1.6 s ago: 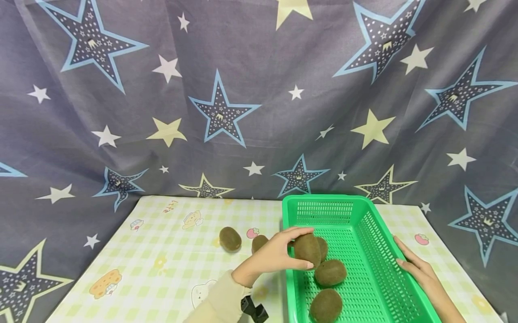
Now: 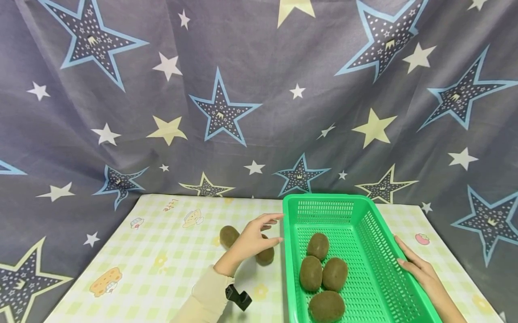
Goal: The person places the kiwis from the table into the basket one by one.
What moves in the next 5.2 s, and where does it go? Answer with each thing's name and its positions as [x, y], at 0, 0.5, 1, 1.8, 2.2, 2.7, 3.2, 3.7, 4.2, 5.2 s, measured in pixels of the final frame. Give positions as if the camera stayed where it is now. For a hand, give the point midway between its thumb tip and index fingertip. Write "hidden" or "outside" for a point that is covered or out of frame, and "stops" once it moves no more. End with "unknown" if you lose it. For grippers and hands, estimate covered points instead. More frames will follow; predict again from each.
brown kiwi: [229, 237] [231, 237] [232, 238] [232, 236] [232, 235] [240, 230] [254, 226] [274, 225] [294, 236] [311, 248]
left hand: [276, 225] [249, 222] [233, 224] [231, 231] [232, 229] [239, 225] [255, 219] [275, 219] [296, 229] [314, 242]

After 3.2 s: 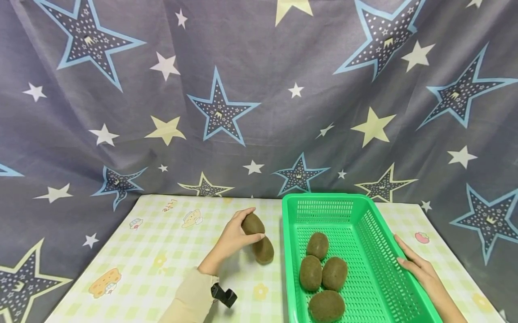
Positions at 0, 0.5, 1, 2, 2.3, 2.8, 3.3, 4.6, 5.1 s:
brown kiwi: [253, 226] [273, 225] [293, 236] [310, 248] [310, 248] [303, 246] [305, 250] stops
left hand: [254, 219] [274, 219] [295, 228] [313, 241] [314, 242] [306, 239] [286, 230] [262, 242] [263, 242]

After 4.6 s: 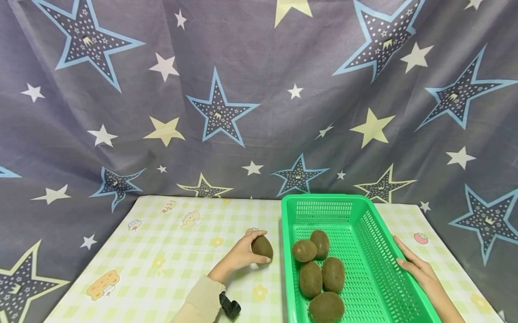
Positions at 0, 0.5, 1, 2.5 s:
brown kiwi: [262, 249] [263, 248] [263, 237] [310, 262]
left hand: [261, 243] [262, 242] [263, 231] [310, 255]

